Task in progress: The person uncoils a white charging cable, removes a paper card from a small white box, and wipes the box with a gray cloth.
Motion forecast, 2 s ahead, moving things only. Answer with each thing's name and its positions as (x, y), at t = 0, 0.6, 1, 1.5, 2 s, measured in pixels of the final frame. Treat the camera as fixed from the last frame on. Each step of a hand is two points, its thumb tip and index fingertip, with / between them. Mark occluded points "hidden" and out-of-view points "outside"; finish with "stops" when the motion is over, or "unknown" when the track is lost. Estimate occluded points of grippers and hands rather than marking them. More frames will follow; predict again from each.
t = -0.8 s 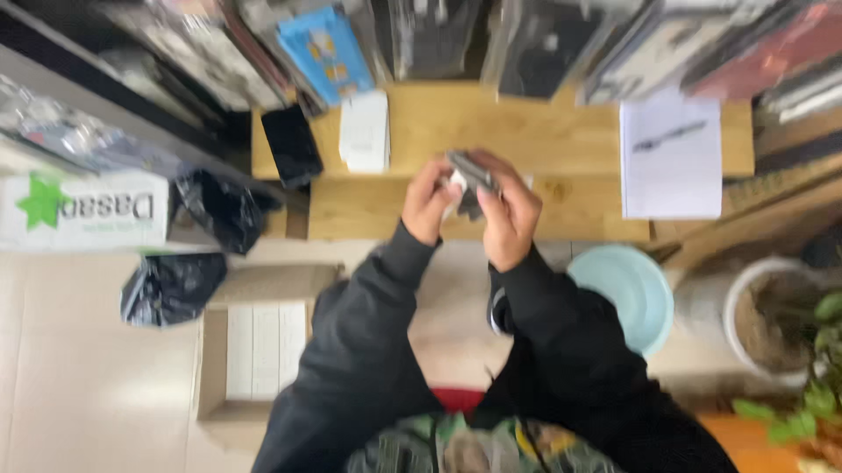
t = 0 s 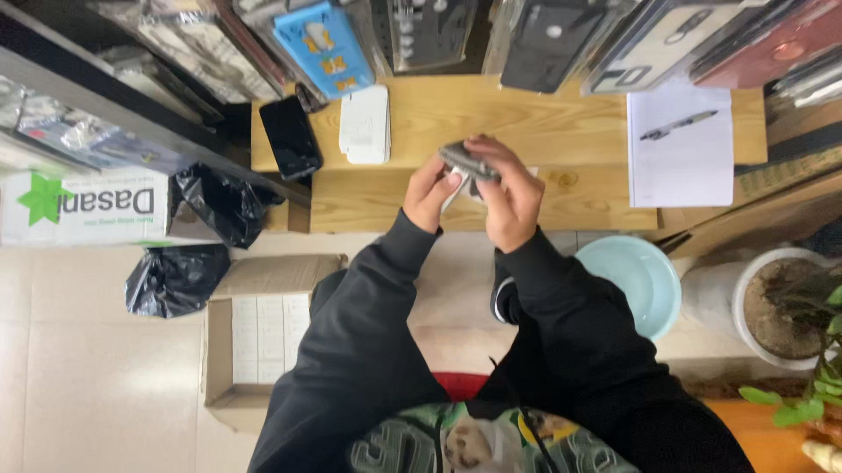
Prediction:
small white box: (455, 185) (457, 185) (456, 179) (427, 159) (439, 177)
gray cloth: (471, 168) (480, 166) (494, 160) (468, 180) (462, 171)
left hand: (458, 172)/(467, 148) (458, 182)/(470, 159) (450, 178)/(456, 156) (414, 149)/(421, 129) (428, 161)/(434, 141)
right hand: (477, 167)/(469, 151) (491, 165)/(479, 150) (498, 153)/(496, 135) (479, 183)/(478, 165) (467, 186)/(463, 172)

